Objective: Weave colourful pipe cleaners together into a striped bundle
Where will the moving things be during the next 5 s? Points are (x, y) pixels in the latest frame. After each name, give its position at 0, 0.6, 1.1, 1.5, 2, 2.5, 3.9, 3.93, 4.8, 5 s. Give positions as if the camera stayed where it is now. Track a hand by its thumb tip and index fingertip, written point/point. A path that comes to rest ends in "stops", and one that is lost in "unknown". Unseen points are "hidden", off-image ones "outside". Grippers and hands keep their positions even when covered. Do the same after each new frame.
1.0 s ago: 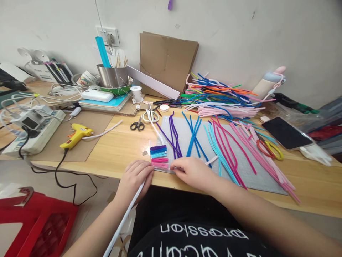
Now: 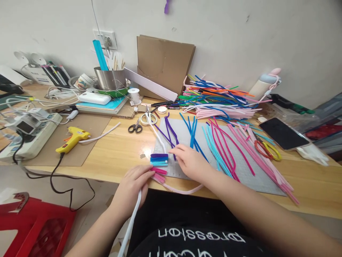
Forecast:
striped woven pipe cleaner bundle: (159, 166) (157, 177) (160, 184) (159, 183) (158, 184) (159, 182) (159, 162) stops
left hand: (146, 180)/(156, 173) (143, 191)/(155, 173) (144, 199)/(157, 182) (143, 195)/(156, 181) (143, 194)/(155, 181) (144, 192)/(154, 180) (148, 168)/(152, 164) (148, 168)/(153, 164) (146, 177)/(152, 175) (146, 178)/(152, 176)
right hand: (178, 156)/(169, 154) (168, 171)/(161, 167) (172, 176)/(164, 172) (175, 170)/(165, 165) (183, 169)/(171, 168) (183, 181)/(172, 175) (173, 171)/(166, 168) (174, 171)/(165, 168) (175, 175)/(167, 174) (176, 177)/(167, 177)

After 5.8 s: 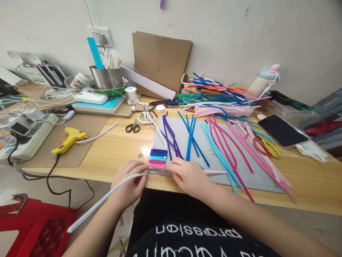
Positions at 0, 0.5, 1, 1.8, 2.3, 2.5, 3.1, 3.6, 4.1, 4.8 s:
left hand: (146, 173)/(150, 168) (147, 176)/(151, 173) (147, 176)/(151, 173) (146, 176)/(151, 173) (146, 176)/(150, 174) (147, 176)/(151, 174) (155, 182)/(161, 168) (154, 177)/(162, 165) (153, 177)/(161, 165) (157, 180)/(163, 162)
right hand: (175, 171)/(167, 172) (176, 171)/(169, 172) (177, 172)/(170, 174) (174, 175)/(169, 175) (171, 173)/(168, 175) (172, 175)/(169, 177) (174, 176)/(168, 177) (174, 176)/(168, 177) (171, 161)/(160, 152) (173, 166)/(161, 156)

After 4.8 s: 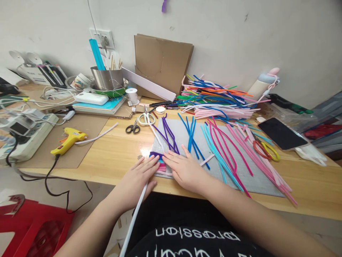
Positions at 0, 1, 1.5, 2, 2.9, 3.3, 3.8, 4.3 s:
left hand: (157, 182)/(163, 164) (155, 194)/(163, 161) (149, 165)/(157, 149) (170, 185)/(163, 155) (172, 190)/(168, 157) stops
right hand: (173, 169)/(161, 158) (156, 190)/(159, 160) (156, 198)/(159, 162) (170, 179)/(165, 162) (173, 171)/(170, 155) (169, 181)/(160, 171) (173, 174)/(165, 163) (171, 180)/(164, 167)

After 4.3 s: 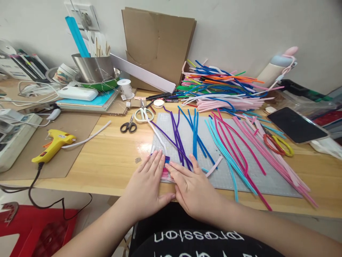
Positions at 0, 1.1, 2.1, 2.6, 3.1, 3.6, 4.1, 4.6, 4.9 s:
right hand: (175, 188)/(166, 172) (176, 177)/(167, 166) (179, 185)/(174, 185) (181, 184)/(175, 186) (180, 183)/(174, 181) (176, 184)/(173, 182) (173, 184)/(174, 182) (171, 183)/(175, 182) (168, 183)/(170, 182)

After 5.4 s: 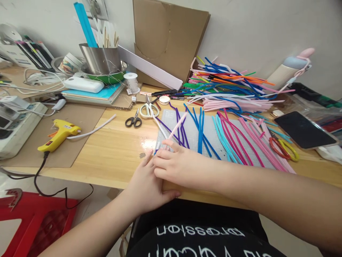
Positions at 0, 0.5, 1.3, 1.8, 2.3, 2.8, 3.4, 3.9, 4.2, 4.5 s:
striped woven pipe cleaner bundle: hidden hidden (160, 162) (182, 156) (258, 34) (315, 121) (228, 122) (215, 131) (217, 133) (223, 137)
left hand: (179, 195)/(177, 162) (178, 193)/(174, 162) (159, 174)/(157, 151) (163, 160)/(168, 166) (194, 67)/(203, 64) (251, 123)/(236, 119) (204, 106)/(207, 102) (207, 123)/(200, 123) (210, 124)/(202, 124) (215, 129)/(206, 126)
right hand: (163, 174)/(163, 180) (155, 171)/(154, 170) (202, 170)/(197, 170) (219, 155)/(211, 146) (294, 94)/(306, 71) (304, 86)/(260, 106) (220, 124)/(215, 119) (215, 134)/(212, 119) (214, 135)/(209, 128) (220, 124)/(215, 126)

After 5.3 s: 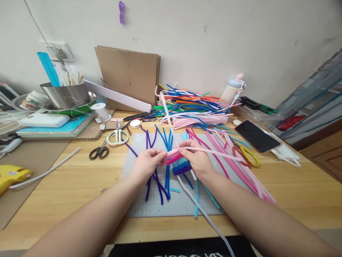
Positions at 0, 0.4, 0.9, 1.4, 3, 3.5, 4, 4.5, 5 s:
striped woven pipe cleaner bundle: (178, 161) (177, 162) (177, 161) (181, 148) (183, 151) stops
left hand: (170, 152)/(167, 156) (170, 153)/(168, 154) (168, 153)/(167, 155) (164, 147)/(161, 145) (153, 144)/(153, 141) (155, 145)/(154, 143) (149, 144)/(149, 139) stops
right hand: (179, 148)/(180, 146) (177, 149)/(177, 148) (178, 148)/(177, 148) (186, 139)/(184, 140) (227, 128)/(226, 126) (203, 121)/(203, 121) (214, 114)/(213, 115) (205, 118)/(206, 120) (193, 108)/(188, 108)

